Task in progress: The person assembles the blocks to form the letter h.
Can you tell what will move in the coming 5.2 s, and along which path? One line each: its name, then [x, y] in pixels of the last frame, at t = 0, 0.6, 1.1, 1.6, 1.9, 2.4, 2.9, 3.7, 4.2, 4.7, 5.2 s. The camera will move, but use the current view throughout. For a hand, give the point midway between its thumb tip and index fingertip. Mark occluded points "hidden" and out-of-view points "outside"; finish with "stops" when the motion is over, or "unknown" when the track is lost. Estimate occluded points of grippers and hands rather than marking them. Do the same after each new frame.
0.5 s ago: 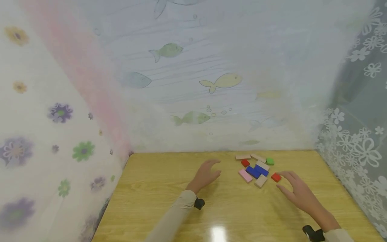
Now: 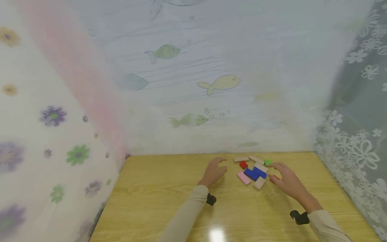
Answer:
long plain wooden block: [241, 159] [243, 159] [238, 162] [233, 164] [236, 163] [224, 174] [224, 176] [225, 179] [210, 201] [206, 225] [208, 234]
left hand: [225, 163] [237, 161] [236, 166] [228, 173] [232, 169] [226, 185] [223, 190] [224, 180] [211, 201] [207, 224] [208, 235]
right hand: [265, 171] [260, 159] [256, 156] [253, 157] [253, 158] stops

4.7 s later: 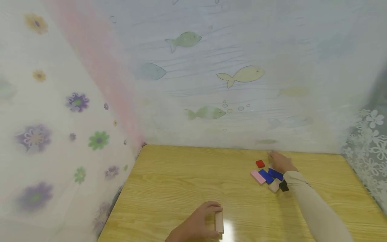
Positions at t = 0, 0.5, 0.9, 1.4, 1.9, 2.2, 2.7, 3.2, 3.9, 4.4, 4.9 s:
long plain wooden block: [219, 222] [220, 231] [220, 232] [220, 233] [220, 235] [222, 233] [223, 232] stops
long plain wooden block: [270, 158] hidden hidden hidden [275, 158] [279, 158] [282, 163] [280, 168] [270, 170] [259, 179] [247, 187]
left hand: [220, 220] [220, 231] [221, 232] [220, 233] [221, 235] [222, 232] [223, 230] stops
right hand: [269, 156] [268, 157] [267, 159] [270, 157] [273, 157] [274, 158] [277, 162] [276, 166] [265, 169] [255, 179] [243, 186]

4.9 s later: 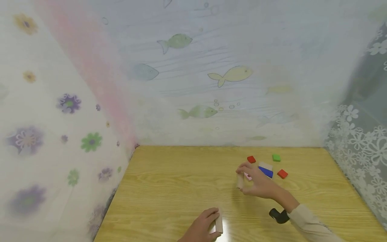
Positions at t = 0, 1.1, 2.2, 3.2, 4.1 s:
long plain wooden block: [240, 181] [220, 197] [218, 201] [218, 195] [218, 195]
left hand: [219, 223] [218, 224] [219, 223] [220, 212] [220, 211]
right hand: [236, 180] [217, 194] [215, 201] [223, 192] [246, 179]

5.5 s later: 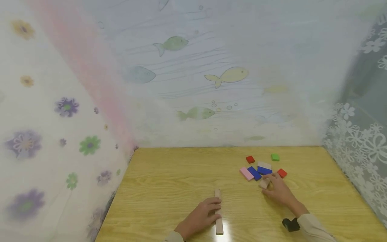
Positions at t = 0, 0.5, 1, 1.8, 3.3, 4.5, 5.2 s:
short plain wooden block: [264, 183] [263, 183] [263, 183] [265, 184] [244, 176] [226, 177] [220, 180]
right hand: [260, 184] [260, 184] [260, 184] [262, 184] [241, 177] [223, 177] [217, 180]

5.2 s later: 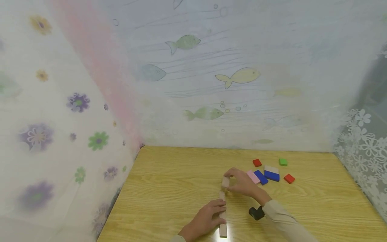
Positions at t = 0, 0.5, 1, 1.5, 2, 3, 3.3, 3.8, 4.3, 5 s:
right hand: [223, 182] [220, 184] [220, 184] [219, 185] [219, 186] [220, 183] [222, 179] [231, 174] [244, 167] [258, 166]

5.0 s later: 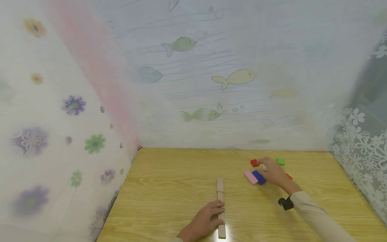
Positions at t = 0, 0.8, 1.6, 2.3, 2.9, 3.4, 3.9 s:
short plain wooden block: [266, 168] [267, 169] [268, 169] [270, 170] [269, 167] [260, 165] [252, 163]
right hand: [256, 166] [267, 169] [267, 169] [269, 172] [264, 167] [254, 165] [247, 164]

